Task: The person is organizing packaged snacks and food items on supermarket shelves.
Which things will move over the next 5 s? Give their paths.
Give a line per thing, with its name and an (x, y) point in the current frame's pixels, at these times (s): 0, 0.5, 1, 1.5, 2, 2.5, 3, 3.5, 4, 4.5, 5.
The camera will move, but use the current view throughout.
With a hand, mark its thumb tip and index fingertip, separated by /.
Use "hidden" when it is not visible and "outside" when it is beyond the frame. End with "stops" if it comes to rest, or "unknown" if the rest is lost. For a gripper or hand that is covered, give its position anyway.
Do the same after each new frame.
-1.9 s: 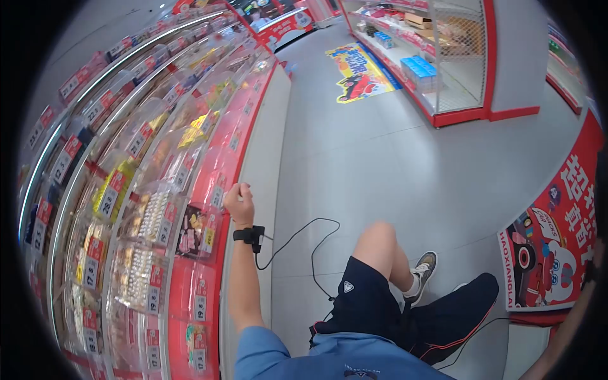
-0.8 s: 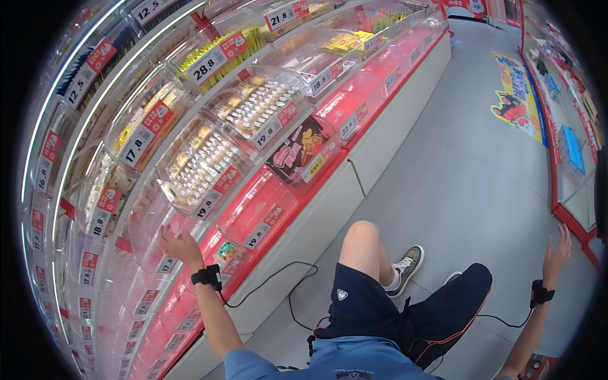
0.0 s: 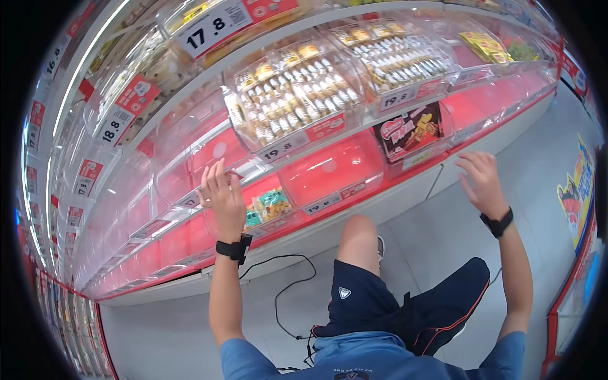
single clear-wrapped cake packet: (235, 110) (235, 110) (235, 110) (235, 110) (238, 115) (329, 160) (330, 175) stops
bunch of clear-wrapped cake packets: (325, 103) (325, 103) (325, 103) (325, 103) (325, 103) (325, 103) (325, 103) (325, 103) (316, 96) (311, 100) (308, 98)
left hand: (235, 178)/(222, 161) (266, 209)/(253, 190) (283, 213)/(271, 196) (258, 189)/(252, 186) (249, 125)/(234, 139) (325, 197)/(319, 194) (325, 190)/(318, 186) (291, 126)/(292, 115) (298, 116)/(298, 101) (293, 112)/(294, 106) (296, 113)/(294, 106)
right hand: (464, 176)/(461, 162) (347, 192)/(358, 188) (346, 191)/(358, 189) (345, 191)/(358, 187) (345, 193)/(359, 189) (346, 194)/(361, 189) (360, 201)/(360, 186) (305, 100)/(319, 73) (305, 101)/(330, 78) stops

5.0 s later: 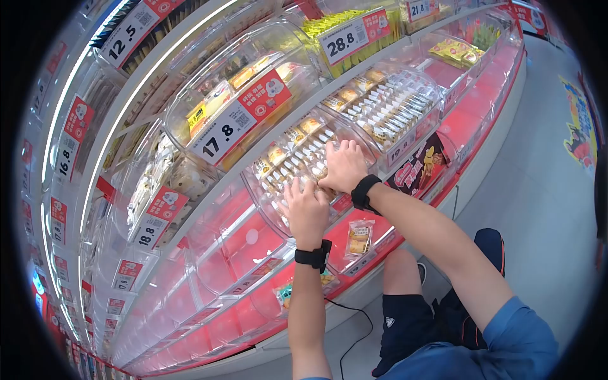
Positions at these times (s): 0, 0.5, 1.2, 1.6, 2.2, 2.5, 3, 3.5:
bunch of clear-wrapped cake packets: (323, 175) (323, 170) (319, 167) (317, 157) (328, 158) (336, 154) (355, 201) (378, 248)
left hand: (316, 192)/(313, 185) (318, 191)/(314, 186) (317, 191)/(313, 185) (311, 190)/(310, 186) (322, 190)/(308, 174) (330, 191)/(318, 158) (359, 240)/(360, 211) (378, 278)/(385, 267)
right hand: (321, 182)/(334, 151) (321, 179)/(334, 152) (320, 171)/(330, 144) (319, 169)/(329, 135) (338, 176)/(358, 126) (348, 190)/(375, 137) (384, 245)/(416, 194) (368, 264)/(357, 229)

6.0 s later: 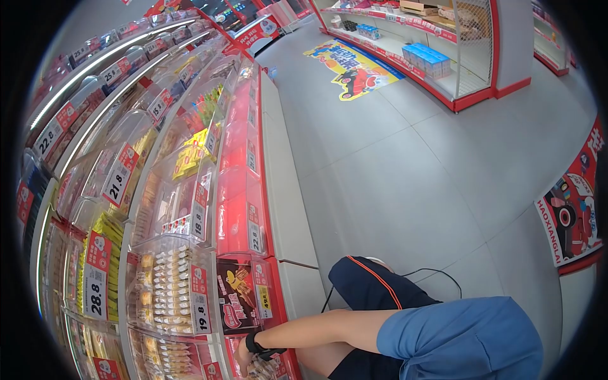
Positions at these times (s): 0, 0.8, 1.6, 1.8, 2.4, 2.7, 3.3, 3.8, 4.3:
bunch of clear-wrapped cake packets: hidden hidden hidden (267, 368) (250, 376) (247, 365) (245, 368) stops

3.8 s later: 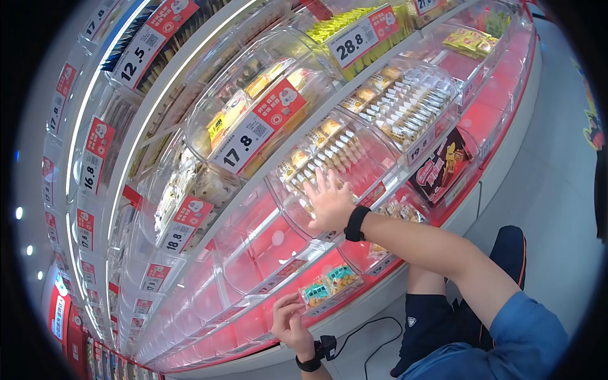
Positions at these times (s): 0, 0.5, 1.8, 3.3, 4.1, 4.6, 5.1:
row of clear-wrapped cake packets: (312, 201) (316, 199) (327, 194) (397, 257) (381, 228) stops
left hand: (299, 312)/(303, 305) (311, 312)/(316, 306) (314, 201)/(310, 193) (388, 265)/(400, 255) (362, 241)/(364, 234) (386, 267)/(381, 250) (389, 260)/(381, 242)
right hand: (314, 221)/(312, 182) (323, 214)/(322, 173) (342, 211)/(342, 155) (398, 257)/(402, 224) (411, 214)/(400, 193) (405, 224)/(401, 211) (406, 237)/(403, 230)

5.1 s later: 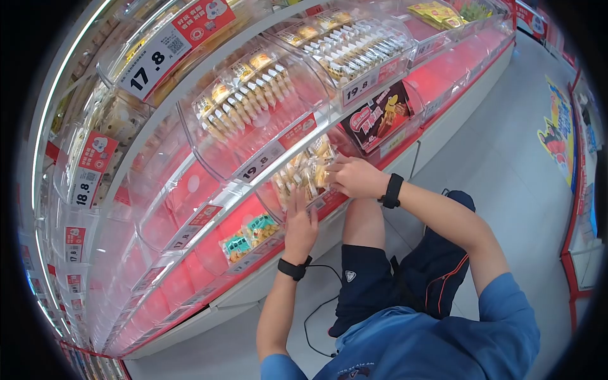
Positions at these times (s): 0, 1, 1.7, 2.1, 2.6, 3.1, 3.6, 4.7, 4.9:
row of clear-wrapped cake packets: (303, 174) (318, 167) (318, 167) (318, 167) (318, 167) (318, 167) (318, 167) hidden hidden
flat set of yellow cake packets: (233, 82) (233, 82) (247, 72) (247, 73) (250, 79) (244, 87) (343, 199) (309, 167) (309, 167)
left hand: (315, 209)/(306, 188) (298, 197)/(299, 184) (258, 78)/(240, 63) (257, 85)/(238, 68) (265, 91)/(241, 70) (263, 98)/(242, 63) (348, 223)/(353, 172) (262, 92)/(249, 89) (242, 75)/(212, 83)
right hand: (335, 184)/(332, 176) (337, 180)/(334, 173) (296, 128)/(302, 115) (296, 128)/(303, 118) (295, 128)/(301, 117) (298, 129)/(301, 115) (400, 92)/(395, 83) (537, 220)/(536, 216) (517, 267)/(516, 263)

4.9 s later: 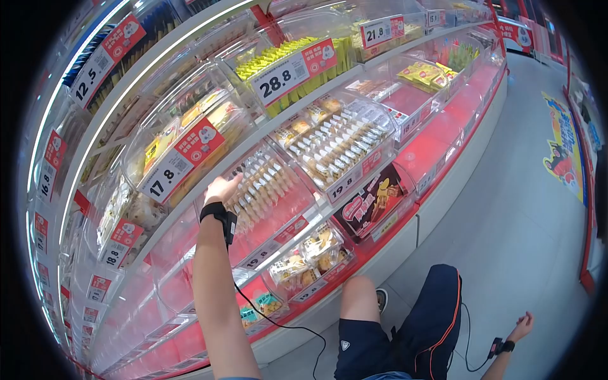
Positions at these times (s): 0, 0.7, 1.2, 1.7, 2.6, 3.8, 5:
stack of clear-wrapped cake packets: (243, 198) (254, 184) (265, 182) (274, 185) (266, 188) (248, 205) (342, 257)
left hand: (244, 175)/(221, 178) (272, 162)/(259, 152) (270, 175)/(250, 158) (282, 185)/(258, 156) (261, 192)/(241, 168) (246, 218)/(227, 197) (345, 268)/(316, 245)
right hand: (527, 314)/(526, 311) (508, 354)/(508, 354) (497, 361)/(496, 361) (486, 365)/(485, 364) (490, 354)/(488, 355) (246, 207)/(258, 178) (341, 261)/(351, 229)

